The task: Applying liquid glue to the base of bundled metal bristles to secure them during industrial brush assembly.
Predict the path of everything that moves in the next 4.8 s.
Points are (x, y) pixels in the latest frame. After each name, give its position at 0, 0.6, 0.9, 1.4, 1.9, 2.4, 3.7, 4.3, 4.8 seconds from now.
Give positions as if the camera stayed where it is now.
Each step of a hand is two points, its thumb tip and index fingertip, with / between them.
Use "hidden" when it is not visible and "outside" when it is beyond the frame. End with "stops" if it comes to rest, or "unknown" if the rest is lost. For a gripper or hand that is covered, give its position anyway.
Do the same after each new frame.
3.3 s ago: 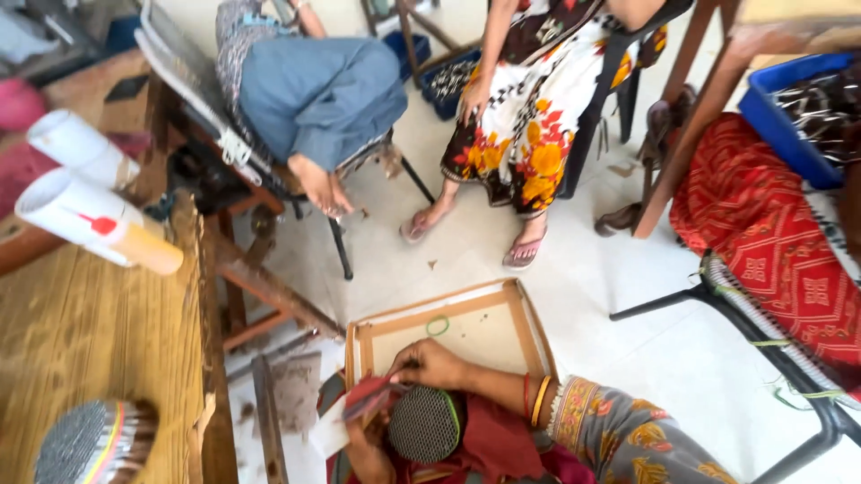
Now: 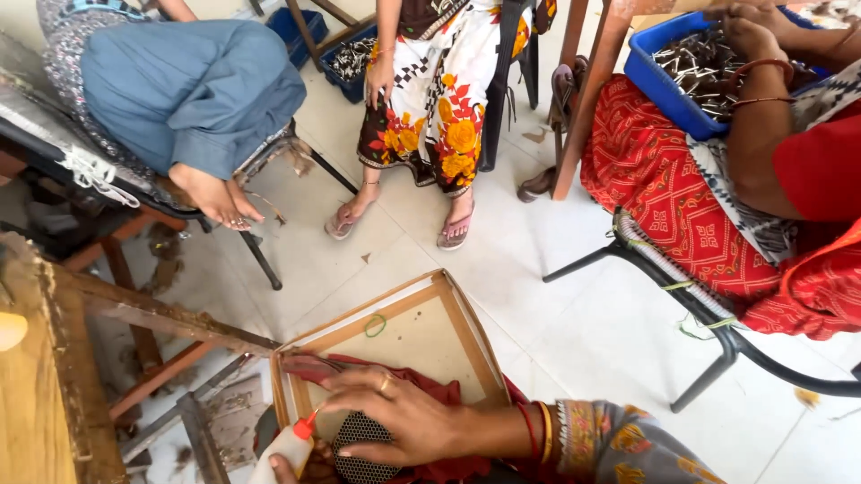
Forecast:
white squeeze glue bottle with red nozzle: (284, 454) (281, 457) (283, 468) (294, 474) (302, 474) (288, 466) (362, 477) (371, 471) (376, 467)
round bundle of brush ferrules with green band: (363, 448) (363, 448) (363, 448) (363, 448) (385, 433) (377, 429) (380, 422) stops
left hand: (270, 457)/(287, 425) (271, 453)/(300, 424) (274, 460)/(303, 429) (282, 469)/(307, 435) (296, 471)/(319, 445) (277, 468)/(311, 433) (377, 448)/(348, 431) (384, 442)/(352, 426) (391, 440)/(360, 428)
right hand: (347, 458)/(328, 409) outside/(585, 441) outside (396, 448)/(383, 415) (414, 478)/(397, 375) (399, 472)/(375, 384) (399, 464)/(376, 385) stops

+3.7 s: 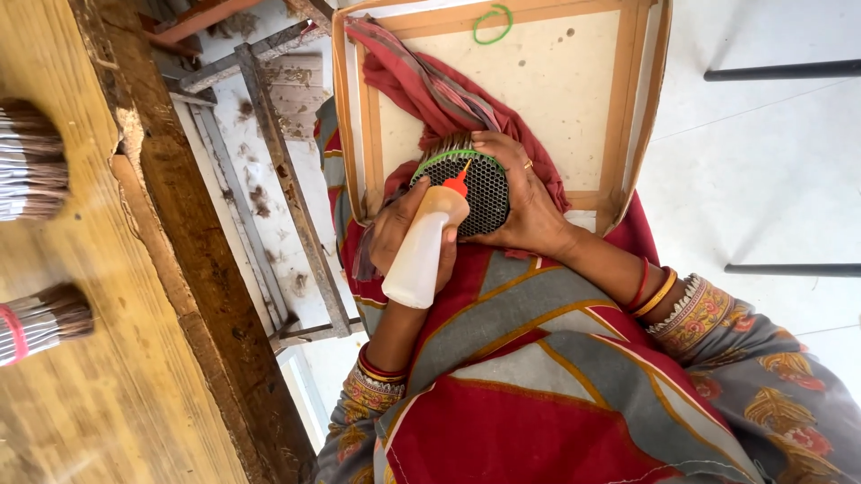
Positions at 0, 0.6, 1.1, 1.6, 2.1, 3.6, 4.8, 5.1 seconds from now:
white squeeze glue bottle with red nozzle: (426, 242) (439, 241) (443, 239) (444, 241) (444, 246) (444, 251) stops
round bundle of brush ferrules with green band: (461, 191) (466, 189) (465, 187) (465, 184) (464, 184) (465, 176) stops
left hand: (456, 222)/(425, 185) (468, 220)/(432, 181) (473, 220)/(440, 188) (472, 220)/(442, 192) (473, 224)/(437, 192) (475, 231)/(438, 194) (466, 241)/(437, 202) (467, 237)/(437, 201)
right hand: (460, 240)/(478, 145) (464, 235)/(481, 146) (462, 236)/(479, 140) (462, 233)/(480, 139) (467, 230)/(482, 135) (464, 223)/(488, 125) (464, 220)/(492, 120) (465, 220)/(493, 119)

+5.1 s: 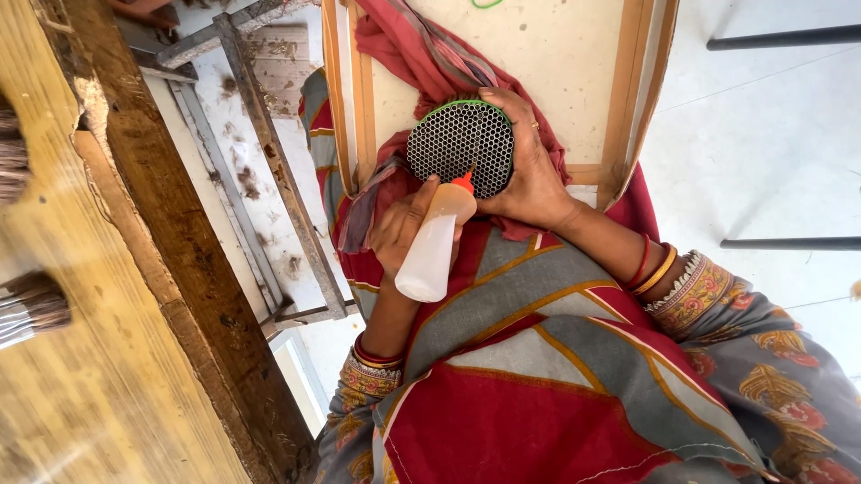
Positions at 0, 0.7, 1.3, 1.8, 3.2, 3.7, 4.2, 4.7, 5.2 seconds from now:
white squeeze glue bottle with red nozzle: (436, 238) (421, 243) (438, 236) (436, 241) (429, 251) (430, 252) (399, 220) (424, 182) (432, 188)
round bundle of brush ferrules with green band: (460, 149) (464, 141) (464, 140) (465, 139) (464, 133) (465, 130) (464, 143) stops
left hand: (463, 217)/(430, 181) (446, 227)/(431, 195) (466, 217)/(434, 183) (465, 224)/(434, 184) (457, 231)/(432, 197) (456, 229)/(429, 198) (422, 205)/(407, 163) (450, 166)/(435, 134) (462, 171)/(438, 140)
right hand: (460, 201)/(488, 93) (461, 196)/(495, 85) (462, 191)/(495, 86) (464, 191)/(498, 83) (461, 184)/(501, 75) (458, 182)/(503, 74) (465, 192)/(499, 88) stops

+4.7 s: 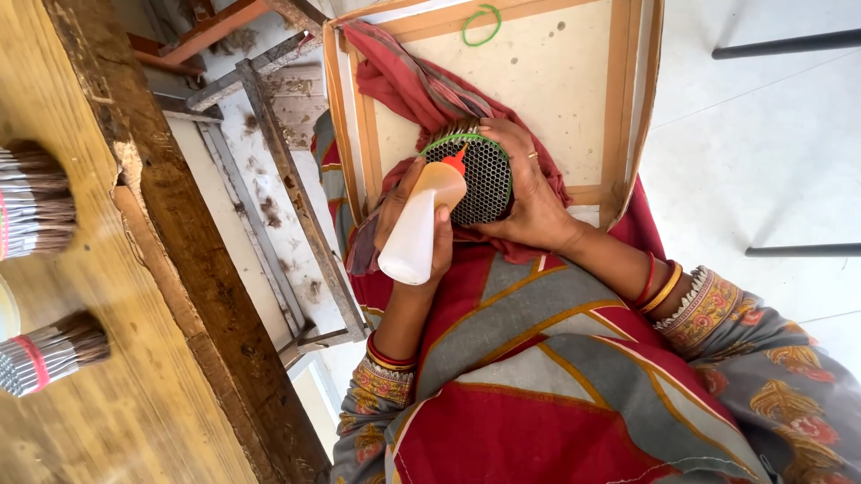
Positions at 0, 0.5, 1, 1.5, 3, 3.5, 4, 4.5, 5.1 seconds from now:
white squeeze glue bottle with red nozzle: (421, 219) (430, 223) (432, 226) (432, 229) (429, 243) (429, 247) stops
left hand: (444, 204)/(429, 173) (456, 207)/(433, 178) (455, 209)/(439, 189) (455, 212)/(440, 194) (456, 226)/(435, 196) (455, 232)/(427, 192) (452, 234)/(429, 197) (452, 236)/(435, 210) (451, 238)/(432, 211)

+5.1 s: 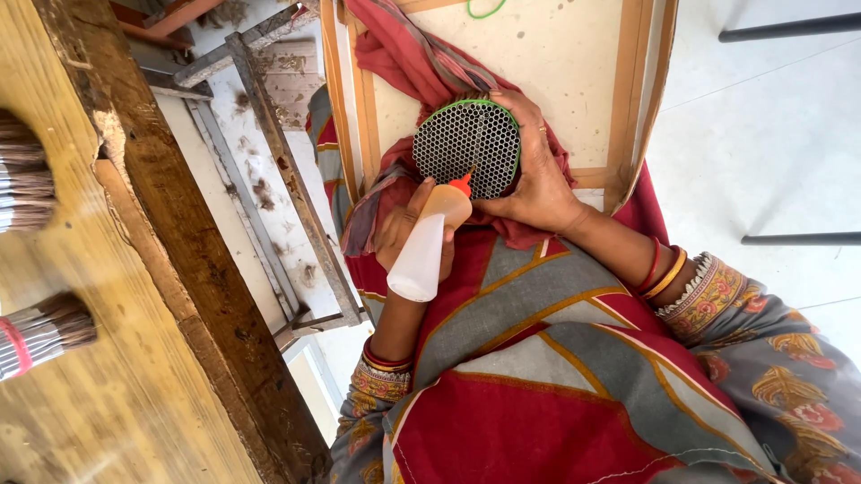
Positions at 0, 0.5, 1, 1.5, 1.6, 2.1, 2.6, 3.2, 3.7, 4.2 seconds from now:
white squeeze glue bottle with red nozzle: (429, 238) (428, 244) (427, 250) (424, 252) (426, 252) (426, 256) (425, 256) (426, 254) (424, 255) (410, 200)
left hand: (454, 222)/(434, 194) (452, 227)/(433, 201) (452, 230)/(430, 197) (448, 237)/(429, 203) (449, 236)/(436, 210) (452, 237)/(427, 198) (450, 237)/(431, 205) (449, 236)/(432, 207) (443, 238)/(429, 213) (431, 184)/(413, 150)
right hand: (468, 201)/(498, 96) (470, 199)/(499, 94) (469, 198)/(500, 93) (469, 197)/(501, 91) (469, 197)/(501, 91) (469, 196)/(502, 89) (471, 193)/(504, 86) (472, 192)/(504, 82) (470, 190)/(507, 80) (472, 204)/(488, 100)

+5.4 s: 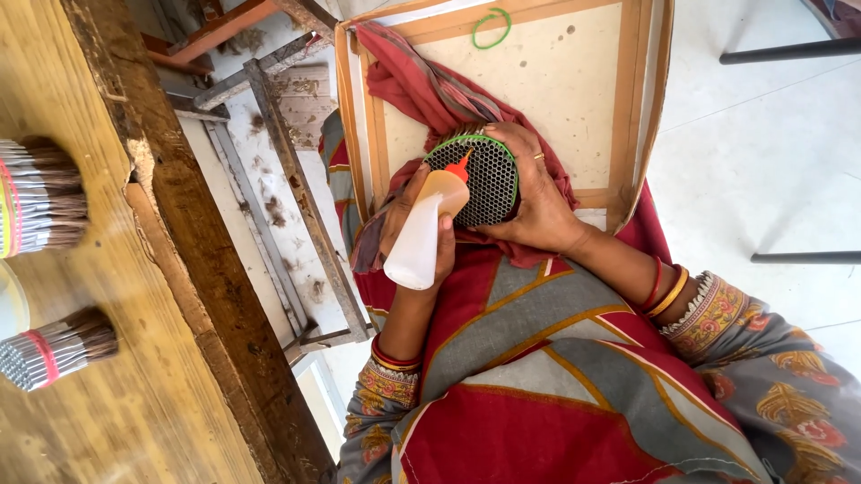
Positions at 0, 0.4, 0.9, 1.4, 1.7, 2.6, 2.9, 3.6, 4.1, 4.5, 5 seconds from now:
white squeeze glue bottle with red nozzle: (425, 226) (427, 227) (425, 230) (426, 236) (426, 238) (426, 245) (423, 251) (424, 256) (421, 260) (432, 250) (404, 262)
left hand: (447, 212)/(430, 179) (447, 213)/(432, 186) (445, 217)/(431, 188) (446, 221)/(431, 191) (447, 222)/(433, 201) (448, 230)/(426, 208) (446, 235)/(434, 213) (447, 241)/(433, 217) (445, 245)/(430, 218) (455, 237)/(437, 209) (422, 248)/(411, 214)

